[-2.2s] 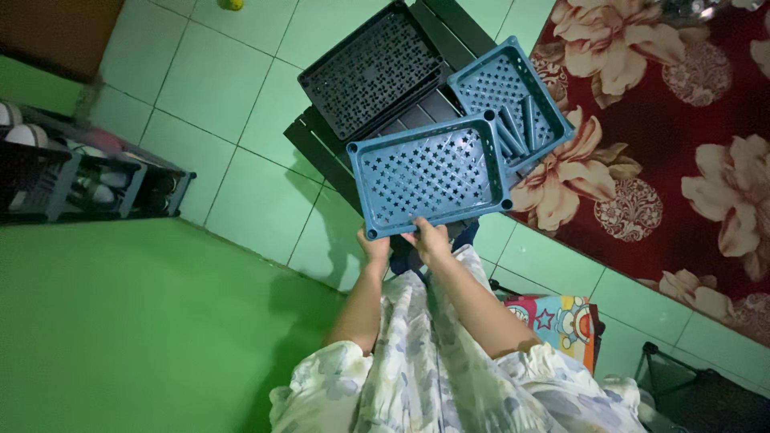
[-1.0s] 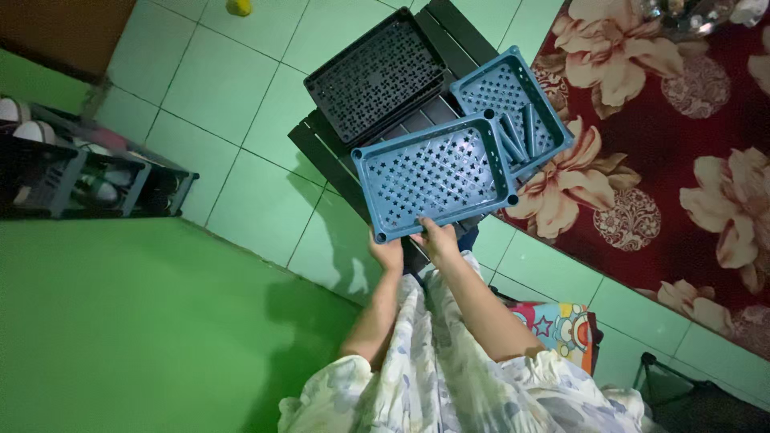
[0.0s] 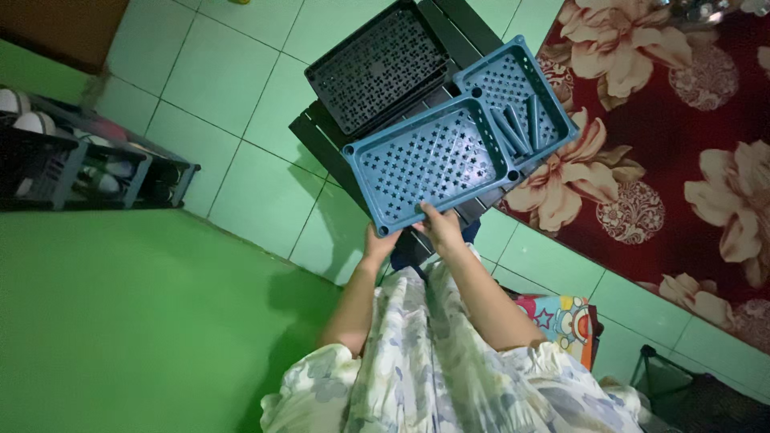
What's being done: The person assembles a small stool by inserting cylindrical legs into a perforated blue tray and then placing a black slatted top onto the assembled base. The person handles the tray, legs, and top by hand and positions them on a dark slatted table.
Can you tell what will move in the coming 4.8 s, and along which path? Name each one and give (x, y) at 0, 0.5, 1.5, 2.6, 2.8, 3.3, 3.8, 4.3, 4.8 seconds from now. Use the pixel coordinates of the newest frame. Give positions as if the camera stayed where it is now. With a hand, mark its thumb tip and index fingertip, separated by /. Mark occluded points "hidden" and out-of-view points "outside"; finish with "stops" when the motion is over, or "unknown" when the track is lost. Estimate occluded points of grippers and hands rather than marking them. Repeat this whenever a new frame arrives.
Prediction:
blue perforated tray: (430, 165) (426, 160) (432, 157) (422, 158) (420, 159) (422, 162) (428, 157) (415, 179) (408, 195)
left hand: (401, 224)/(397, 216) (388, 219)/(381, 211) (384, 206)/(375, 199) (354, 149)/(341, 140) (357, 160)/(338, 137) (354, 160)/(334, 141) (376, 146)/(335, 134) (464, 139)/(453, 115) (454, 124)/(442, 122)
right hand: (423, 205)/(424, 202) (506, 174)/(522, 166) (510, 172)/(514, 167) (464, 100)/(476, 88) (466, 110)/(477, 89) (474, 111)/(483, 90) (495, 104)/(494, 92) (471, 121)/(463, 111) (461, 137)/(459, 129)

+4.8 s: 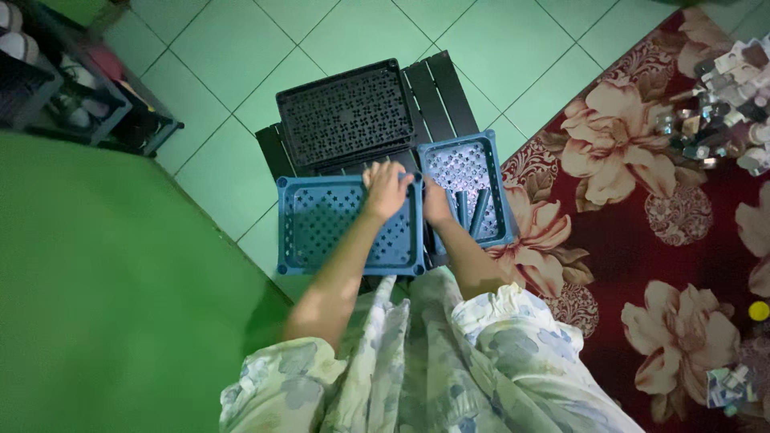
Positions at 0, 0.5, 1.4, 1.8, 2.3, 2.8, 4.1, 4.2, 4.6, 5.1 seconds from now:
blue perforated tray: (350, 225) (345, 221) (374, 201) (372, 202) (405, 176) (519, 177) (543, 130) (537, 121) (429, 126) (360, 158)
blue cylindrical leg: hidden hidden hidden hidden hidden hidden hidden hidden (327, 41) (244, 117)
left hand: (410, 176)/(401, 171) (401, 174)/(392, 167) (321, 238)/(317, 231) (327, 235)/(323, 233) (332, 227)/(326, 224) (323, 246)/(292, 221) (304, 247)/(299, 260) (304, 229)/(303, 239) (285, 143)/(245, 108) (255, 128)/(248, 129)
right hand: (418, 190)/(419, 182) (431, 186)/(435, 188) (433, 207)/(438, 206) (431, 217)/(438, 219) (455, 245)/(458, 240) (513, 234)/(515, 230) (519, 209)/(522, 202) (518, 202)/(513, 199) (474, 189)/(468, 183) (429, 184)/(426, 181)

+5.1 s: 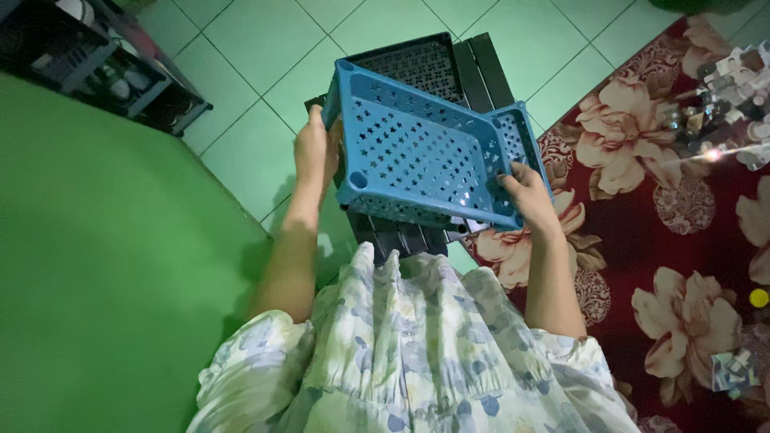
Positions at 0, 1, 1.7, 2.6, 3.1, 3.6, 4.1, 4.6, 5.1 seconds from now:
blue perforated tray: (427, 150) (448, 184) (463, 173) (470, 123) (521, 131) (527, 174) (517, 176) (514, 159) (514, 159)
blue cylindrical leg: (331, 106) (342, 154) (356, 151) (361, 111) (489, 175) stops
blue cylindrical leg: (474, 240) (474, 240) (474, 240) (474, 240) (474, 240) (474, 240) (474, 240) (474, 240) (469, 220)
blue cylindrical leg: (365, 216) (365, 216) (365, 216) (365, 216) (365, 216) (365, 216) (365, 216) (365, 216) (359, 198)
left hand: (338, 118)/(328, 118) (354, 169)/(347, 175) (348, 144)/(363, 155) (376, 146)/(362, 114) (421, 172)/(398, 123) (360, 219)/(319, 190) (364, 231)/(328, 200) (345, 214)/(322, 187) (362, 205)/(358, 198)
right hand: (499, 177)/(494, 175) (527, 173)/(523, 158) (531, 172)/(523, 169) (532, 160)/(548, 148) (541, 198)/(559, 194) (527, 221)/(548, 221) (518, 218)/(542, 217) (507, 230)/(524, 223) (459, 218)/(466, 219)

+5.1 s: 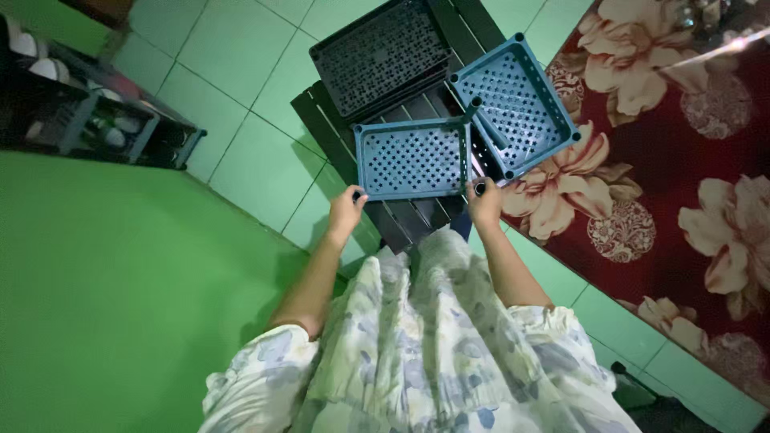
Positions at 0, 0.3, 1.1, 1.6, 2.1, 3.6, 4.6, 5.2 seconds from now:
blue cylindrical leg: (478, 189) (482, 192) (475, 191) (470, 190) (471, 186) (505, 119) stops
left hand: (367, 196)/(361, 190) (364, 197)/(359, 193) (364, 199)/(359, 193) (362, 199)/(357, 192) (361, 199)/(356, 195) (364, 203)/(362, 196) (355, 205)/(347, 205) (357, 195)/(356, 217)
right hand: (469, 184)/(477, 183) (480, 188)/(483, 186) (471, 198)/(473, 192) (469, 200)/(468, 194) (476, 186)/(479, 180) (411, 221)/(414, 187) stops

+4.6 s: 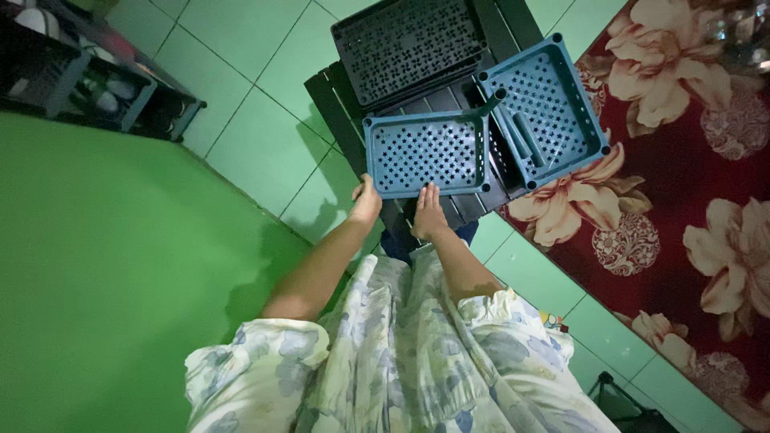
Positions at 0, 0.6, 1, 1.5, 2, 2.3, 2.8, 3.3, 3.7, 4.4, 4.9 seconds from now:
blue cylindrical leg: (366, 182) (369, 183) (413, 165) (559, 134) (578, 116) stops
blue cylindrical leg: (491, 103) (491, 103) (491, 103) (491, 103) (493, 109) (493, 116) (490, 119) (490, 114) (550, 108) (447, 170) (447, 170)
left hand: (364, 198)/(357, 198) (368, 189)/(364, 211) (416, 188)/(422, 185) (423, 211)/(401, 183) (425, 216)/(401, 193) (414, 212)/(401, 192) (411, 198)/(393, 189) (413, 213)/(402, 190) (413, 205)/(395, 192) (398, 223)/(378, 198) (404, 206)/(394, 194)
right hand: (415, 227)/(425, 187) (415, 223)/(428, 186) (424, 197)/(419, 188) (538, 165)/(553, 157) (477, 116)/(502, 92) (496, 112)/(496, 107) (492, 123)/(491, 117) (514, 120)/(499, 118) (577, 118)/(568, 121) (551, 169)/(560, 167) (588, 148)/(595, 145)

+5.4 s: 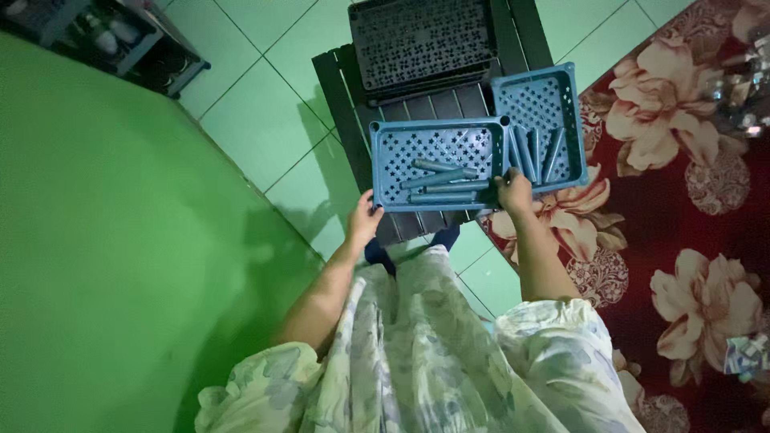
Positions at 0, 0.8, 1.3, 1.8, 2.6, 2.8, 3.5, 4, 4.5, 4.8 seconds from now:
blue perforated tray: (439, 165) (438, 165) (437, 165) (434, 166) (433, 166) (433, 167) (426, 170) (422, 170) stops
left hand: (384, 207)/(372, 189) (381, 212)/(369, 190) (381, 211)/(372, 193) (381, 213)/(370, 196) (378, 207)/(371, 204) (378, 206)/(370, 204) (373, 206)/(369, 215) (369, 205)/(370, 205) (362, 205)/(365, 204) (360, 206)/(362, 206)
right hand: (495, 174)/(505, 173) (493, 173)/(501, 167) (493, 173)/(501, 166) (491, 175)/(500, 171) (490, 177)/(499, 176) (490, 178)/(498, 177) (487, 179)/(492, 172) (530, 179)/(530, 181) (524, 188)/(525, 194) (539, 193)/(542, 200)

